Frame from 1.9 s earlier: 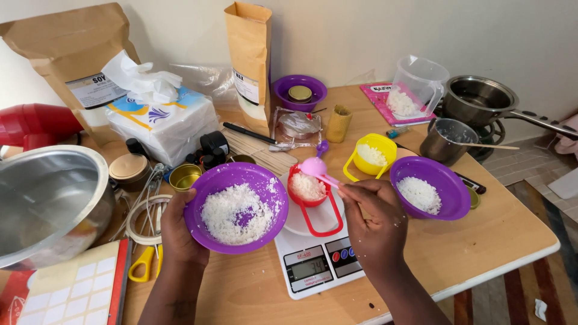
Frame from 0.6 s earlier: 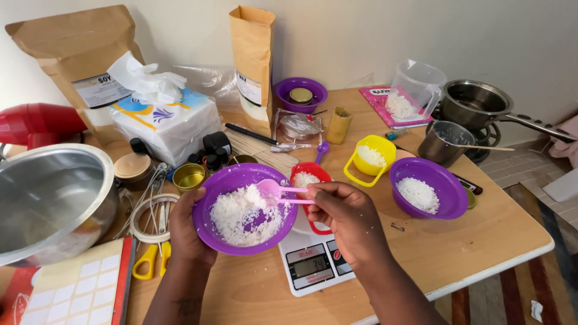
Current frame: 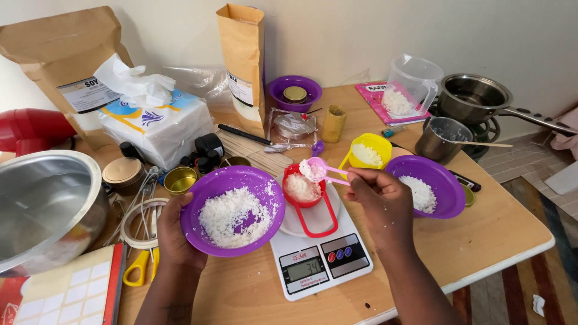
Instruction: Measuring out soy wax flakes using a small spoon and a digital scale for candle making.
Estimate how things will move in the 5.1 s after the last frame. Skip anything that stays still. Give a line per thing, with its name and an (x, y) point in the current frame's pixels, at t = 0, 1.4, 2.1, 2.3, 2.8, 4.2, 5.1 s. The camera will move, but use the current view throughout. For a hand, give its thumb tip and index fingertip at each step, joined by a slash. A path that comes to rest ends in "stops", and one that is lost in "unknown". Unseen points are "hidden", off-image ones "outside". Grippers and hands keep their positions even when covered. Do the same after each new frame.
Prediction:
purple plastic bowl of wax flakes: (233, 210) (232, 210) (233, 211) (234, 211) (232, 210) (233, 211) (229, 225)
small pink measuring spoon: (322, 172) (316, 171) (320, 163) (316, 170) (312, 170) (265, 212) (323, 173)
left hand: (191, 197)/(197, 197) (189, 197)/(198, 192) (191, 196)/(200, 192) (191, 195)/(201, 191) (189, 197)/(198, 192) (188, 196)/(197, 197) (189, 203)/(196, 209)
right hand: (349, 177)/(349, 167) (342, 184)/(343, 171) (353, 176)/(355, 165) (342, 184)/(343, 172) (333, 191)/(334, 180) (300, 213)/(295, 203) (357, 180)/(357, 171)

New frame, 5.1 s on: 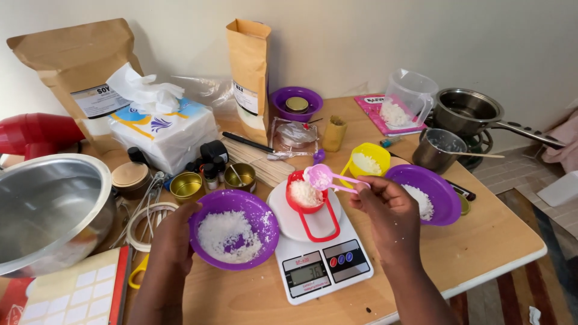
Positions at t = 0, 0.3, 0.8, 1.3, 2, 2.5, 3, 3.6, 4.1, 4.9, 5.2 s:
small pink measuring spoon: (327, 179) (326, 178) (316, 176) (317, 186) (323, 183) (326, 179) (325, 188) (324, 185) (314, 175) (242, 217) (243, 225)
left hand: (197, 206)/(202, 213) (194, 204)/(189, 198) (313, 204)/(300, 188) (313, 206)/(299, 183) (310, 192)/(307, 165) (319, 208)/(299, 183) (338, 212)/(313, 181) (312, 193)/(294, 172) (213, 196)/(210, 194) (202, 197)/(202, 193) (212, 214)/(200, 203)
right hand: (359, 186)/(359, 178) (354, 186)/(353, 178) (335, 189)/(332, 181) (338, 196)/(335, 191) (354, 186)/(352, 184) (346, 186)/(346, 181) (346, 192)/(344, 189) (353, 190)/(351, 186) (347, 184)/(347, 178) (263, 242)/(261, 236) (264, 242)/(262, 235)

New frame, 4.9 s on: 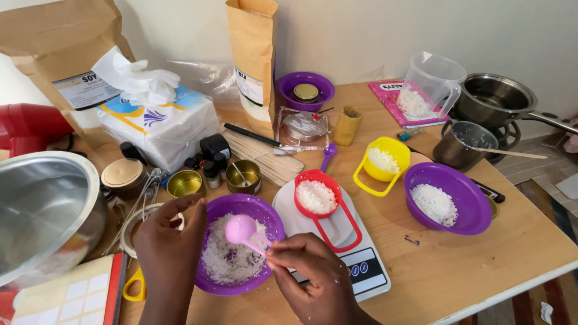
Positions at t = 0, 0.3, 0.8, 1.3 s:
small pink measuring spoon: (246, 232) (246, 241) (231, 267) (236, 270)
left hand: (200, 204)/(200, 198) (212, 220)/(200, 206) (214, 216)/(200, 227) (210, 213)/(200, 217)
right hand: (270, 261)/(268, 256) (271, 260)/(268, 254) (254, 303)/(255, 300) (263, 296)/(263, 297)

